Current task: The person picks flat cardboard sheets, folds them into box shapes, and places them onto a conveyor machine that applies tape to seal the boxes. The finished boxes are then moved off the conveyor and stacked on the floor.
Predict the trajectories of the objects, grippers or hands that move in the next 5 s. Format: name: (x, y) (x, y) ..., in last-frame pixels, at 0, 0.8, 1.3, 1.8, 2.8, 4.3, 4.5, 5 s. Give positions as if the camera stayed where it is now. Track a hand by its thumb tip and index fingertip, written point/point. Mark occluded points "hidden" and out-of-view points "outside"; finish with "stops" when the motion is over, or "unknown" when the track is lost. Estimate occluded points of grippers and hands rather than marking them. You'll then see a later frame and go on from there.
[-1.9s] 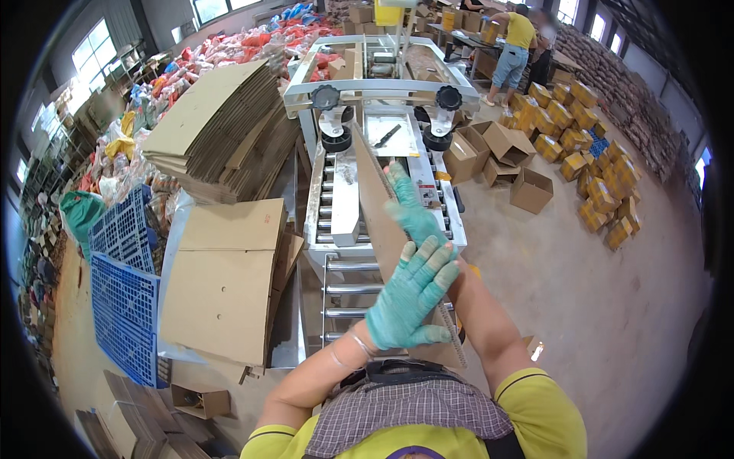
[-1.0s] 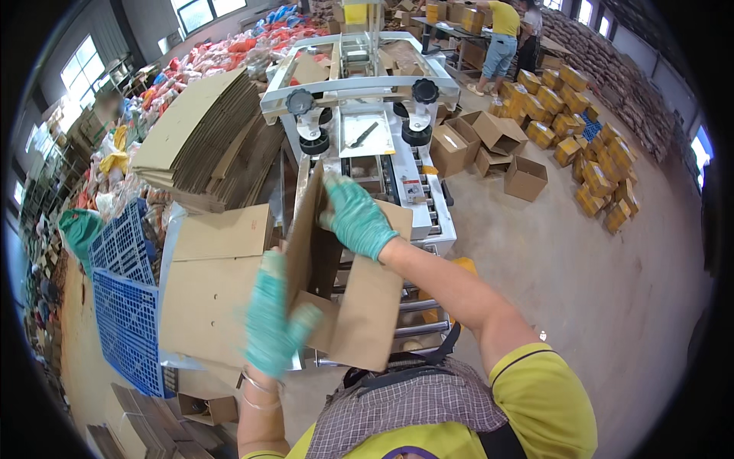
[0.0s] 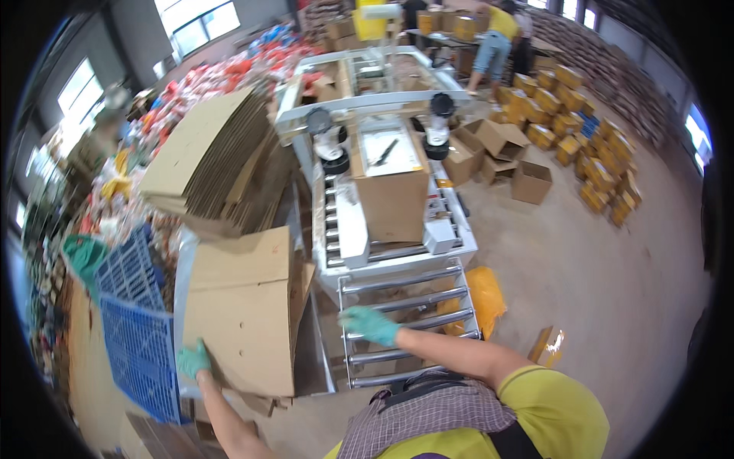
brown cardboard box: (239, 310) (399, 254) (389, 279) (378, 297) (393, 194) hidden hidden hidden
brown cardboard box: hidden (241, 318) (241, 318) (241, 318) (239, 311) (397, 298) (380, 297) (402, 276)
left hand: (201, 340)/(189, 351) (467, 360)/(469, 296) (415, 331)/(387, 331) (364, 325)/(336, 291) (203, 332)/(189, 340) (411, 326)/(396, 316) (400, 324)/(386, 301) (450, 347)/(439, 303)
right hand: (342, 320)/(341, 319) (399, 233)/(395, 194) (446, 197)/(447, 193) (363, 242)/(361, 205) (371, 310)/(369, 303) (450, 228)/(452, 221) (399, 241)/(389, 222) (396, 167)/(386, 160)

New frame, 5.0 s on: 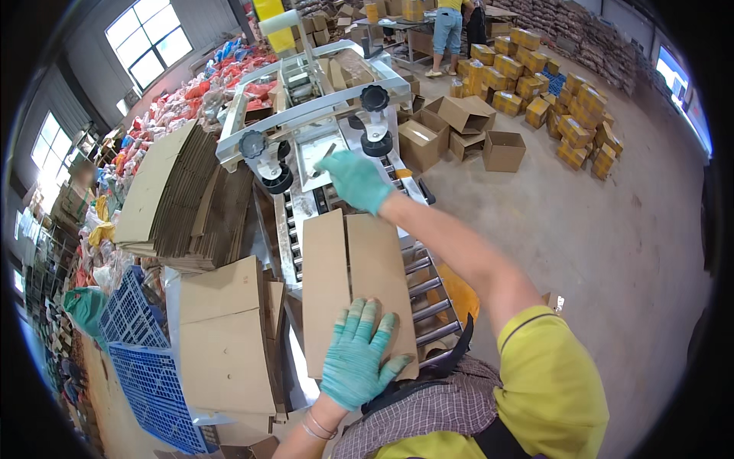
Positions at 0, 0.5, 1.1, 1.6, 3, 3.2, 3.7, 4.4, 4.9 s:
brown cardboard box: (356, 287) (348, 274) (348, 270) (344, 277) (350, 260) (345, 225) (336, 192) hidden hidden
brown cardboard box: (226, 335) (226, 335) (226, 335) (226, 335) (226, 335) (226, 335) (225, 334) (304, 311) (370, 297)
left hand: (409, 355)/(390, 313) (392, 324)/(375, 295) (385, 315)/(374, 295) (367, 329)/(364, 312) (397, 291)/(388, 267) (377, 270)/(368, 242) (202, 372)/(187, 381) (258, 409)/(252, 382) (401, 394)/(395, 353)
right hand: (334, 175)/(323, 170) (306, 171)/(304, 165) (394, 160)/(392, 164) (353, 149)/(354, 146) (406, 256)/(400, 211) (396, 264)/(403, 229) (338, 368)/(337, 363) (376, 317)/(377, 309) (353, 259)/(349, 198)

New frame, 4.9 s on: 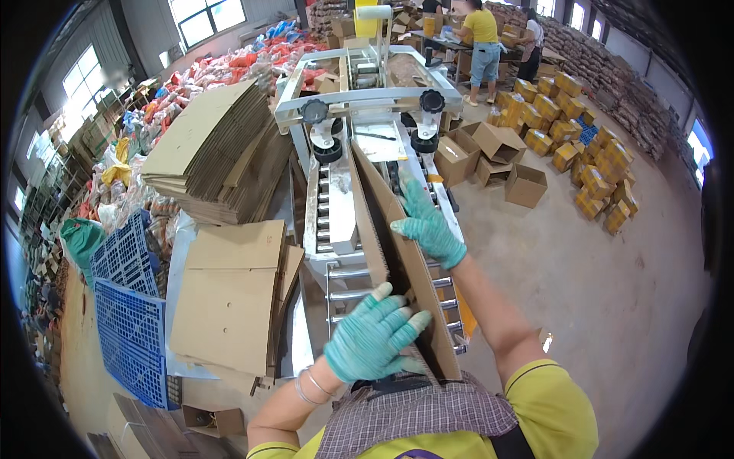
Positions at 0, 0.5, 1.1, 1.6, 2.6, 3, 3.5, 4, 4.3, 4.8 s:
brown cardboard box: (401, 264) (382, 283) (373, 278) (391, 256) (398, 228) (393, 217) (383, 217) (385, 214) (389, 221) (383, 231)
black utility knife: (375, 135) (375, 135) (375, 135) (375, 135) (370, 132) (424, 151) (419, 148) (411, 144) (405, 141) (381, 131)
left hand: (419, 357)/(422, 313) (382, 308)/(367, 310) (381, 297)/(376, 294) (430, 340)/(414, 284) (403, 282)/(398, 256) (405, 279)/(399, 263) (392, 281)/(392, 267) (398, 276)/(400, 258) (405, 276)/(398, 257) (405, 266)/(399, 244)
right hand: (393, 226)/(399, 173) (445, 214)/(451, 207) (418, 232)/(419, 230) (377, 153)/(375, 142) (392, 142)/(389, 145) (430, 155)/(425, 154) (401, 153)/(401, 152) (421, 185)/(417, 186) (413, 156)/(405, 146) (438, 266)/(445, 216)

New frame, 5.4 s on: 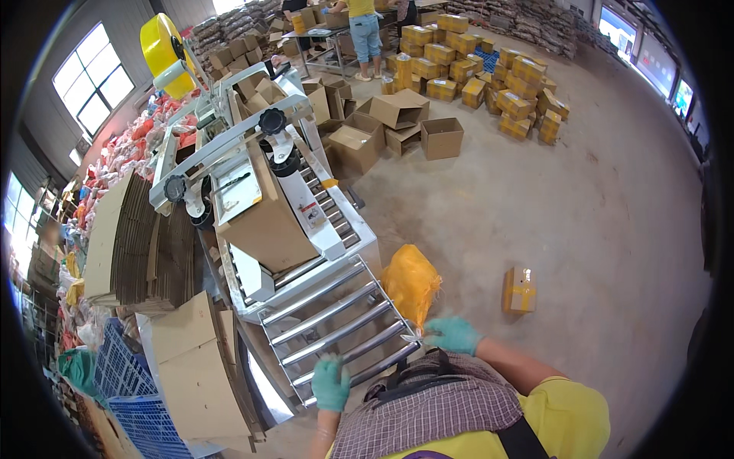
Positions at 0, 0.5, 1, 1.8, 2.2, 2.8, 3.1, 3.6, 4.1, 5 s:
left hand: (345, 368)/(339, 357) (403, 340)/(393, 334) (426, 311)/(409, 314) (387, 176)/(379, 182) (321, 139)/(302, 146) (300, 133)/(286, 145) (295, 136)/(283, 148) (293, 140)/(284, 154) (294, 143)/(287, 158) (305, 114)/(297, 132)
right hand: (423, 339)/(423, 325) (486, 320)/(481, 313) (510, 272)/(512, 268) (464, 172)/(463, 172) (416, 126)/(415, 127) (334, 112)/(333, 115) (341, 114)/(343, 115) (315, 106)/(316, 109) (325, 107)/(325, 109) (356, 121)/(357, 122)

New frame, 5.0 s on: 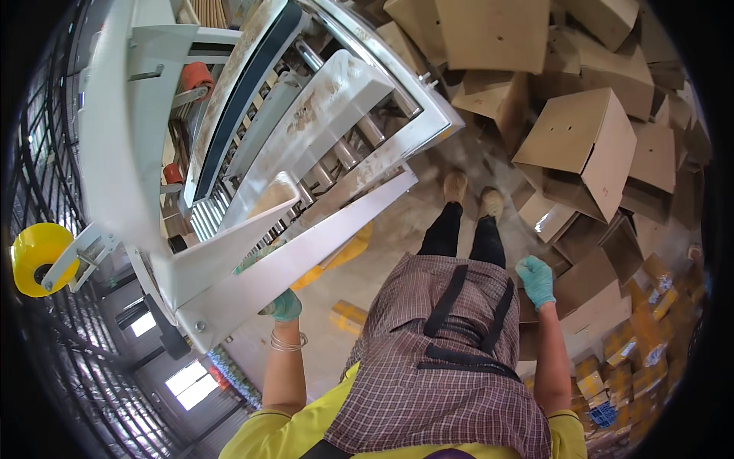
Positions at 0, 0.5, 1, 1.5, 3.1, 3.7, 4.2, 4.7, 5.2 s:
left hand: (262, 284)/(257, 251) (261, 301)/(264, 263) (286, 274)/(281, 257) (307, 256)/(299, 240) (338, 349)/(337, 341) (294, 341)/(295, 335) (272, 320)/(274, 315) (202, 265)/(202, 257) (157, 170)/(155, 163)
right hand: (519, 265)/(520, 265) (453, 250)/(456, 255) (370, 199)/(364, 194) (190, 150)/(190, 155) (490, 194)/(501, 191) (265, 296)/(270, 291) (228, 280)/(233, 275) (228, 269)/(233, 264) (187, 215)/(191, 210)

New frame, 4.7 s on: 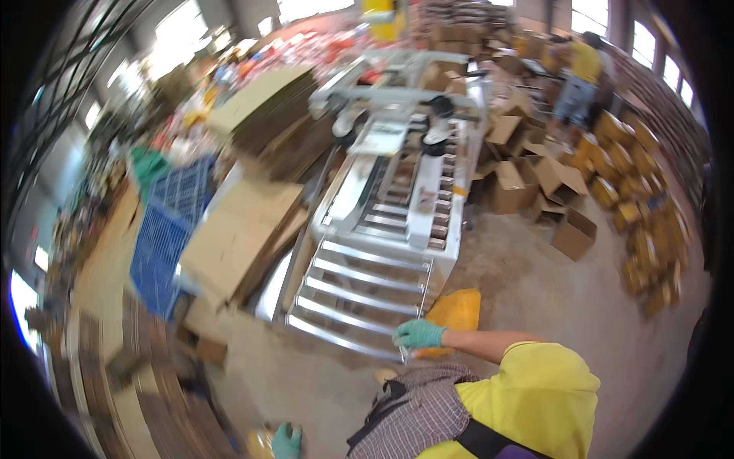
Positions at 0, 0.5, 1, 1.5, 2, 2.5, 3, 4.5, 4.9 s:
brown cardboard box: (239, 239) (242, 226) (256, 235) (320, 240) (351, 223) (324, 239) (372, 201) hidden hidden
brown cardboard box: hidden hidden hidden (228, 212) (228, 212) (228, 212) (228, 212) (261, 189) (258, 201)
left hand: (303, 426)/(292, 420) (199, 268)/(191, 265) (215, 242)/(203, 240) (247, 245)/(265, 229) (297, 282)/(307, 246) (271, 232)/(266, 197) (367, 234)/(372, 211) (305, 293)/(328, 253) (302, 277)/(293, 262)
right hand: (396, 343)/(396, 340) (298, 281)/(298, 284) (287, 251)/(289, 261) (359, 275)/(368, 273) (373, 175)/(389, 144) (330, 198)/(334, 170) (364, 230)/(374, 214) (348, 201)/(376, 169) (414, 189)/(413, 180)

